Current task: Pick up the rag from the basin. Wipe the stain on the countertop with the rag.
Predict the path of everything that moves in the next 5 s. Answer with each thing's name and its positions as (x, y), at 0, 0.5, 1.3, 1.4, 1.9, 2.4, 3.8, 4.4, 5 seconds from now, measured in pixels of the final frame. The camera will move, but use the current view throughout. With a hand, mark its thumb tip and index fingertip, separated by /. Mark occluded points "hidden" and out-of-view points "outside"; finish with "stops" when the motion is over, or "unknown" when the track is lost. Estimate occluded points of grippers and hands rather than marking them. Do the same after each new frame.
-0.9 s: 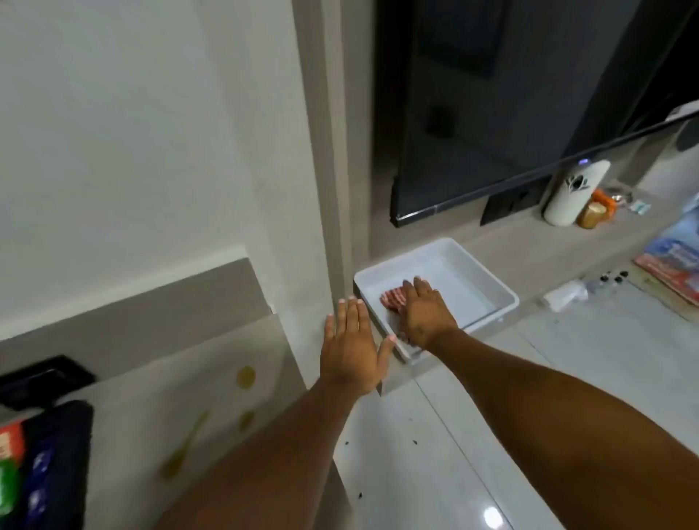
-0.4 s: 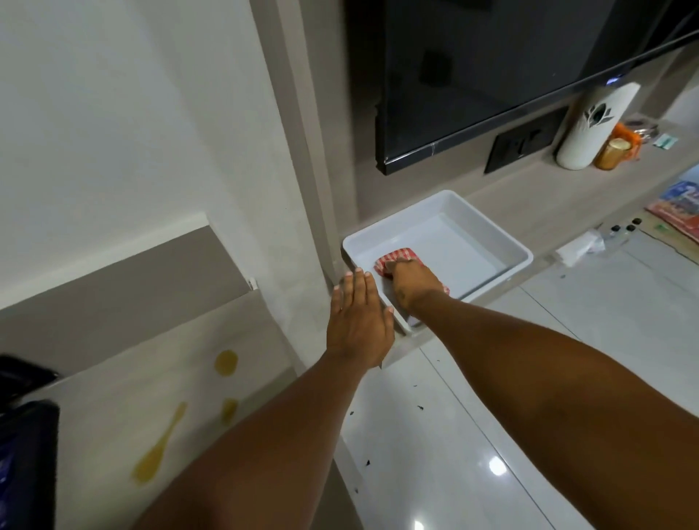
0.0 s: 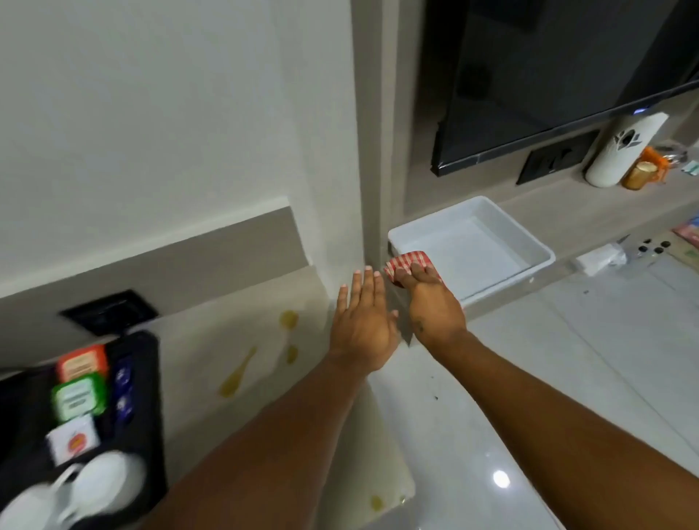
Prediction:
red and white checkered rag: (413, 264) (349, 435) (328, 392) (339, 403) (295, 312) (254, 302) (242, 400) (261, 423) (257, 407)
left hand: (393, 310)/(375, 278) outside/(239, 484) (254, 526)/(217, 468) (253, 528)/(215, 469) (252, 524)/(215, 466) (252, 526)/(214, 468) (252, 523)/(207, 468) stops
right hand: (403, 298)/(398, 263) (347, 483)/(339, 432) (315, 422)/(326, 381) (323, 441)/(338, 398) (273, 338)/(292, 307) (227, 337)/(242, 307) (259, 418)/(239, 409) (277, 451)/(248, 422) (260, 438)/(242, 406)

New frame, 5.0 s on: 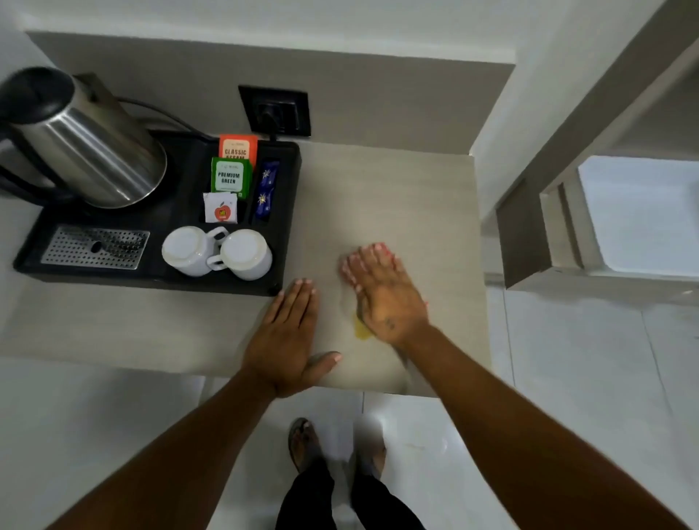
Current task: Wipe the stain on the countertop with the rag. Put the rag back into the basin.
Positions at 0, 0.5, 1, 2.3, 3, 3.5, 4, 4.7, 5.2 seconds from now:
red and white checkered rag: (370, 263) (402, 265) (433, 317) (447, 325) (445, 274) (401, 264) (349, 185) (412, 298) (609, 209)
left hand: (337, 351)/(313, 291) (321, 368)/(295, 307) (306, 381)/(286, 311) (314, 392)/(289, 311) (326, 360)/(299, 294) (328, 359)/(302, 296) (328, 360)/(303, 296) (351, 341)/(330, 279) (547, 252)/(515, 197)
right hand: (364, 290)/(356, 257) (387, 285)/(390, 254) (418, 335)/(426, 303) (428, 343)/(437, 312) (427, 290)/(435, 263) (393, 291)/(392, 260) (342, 205)/(335, 184) (401, 318)/(398, 284) (567, 252)/(592, 203)

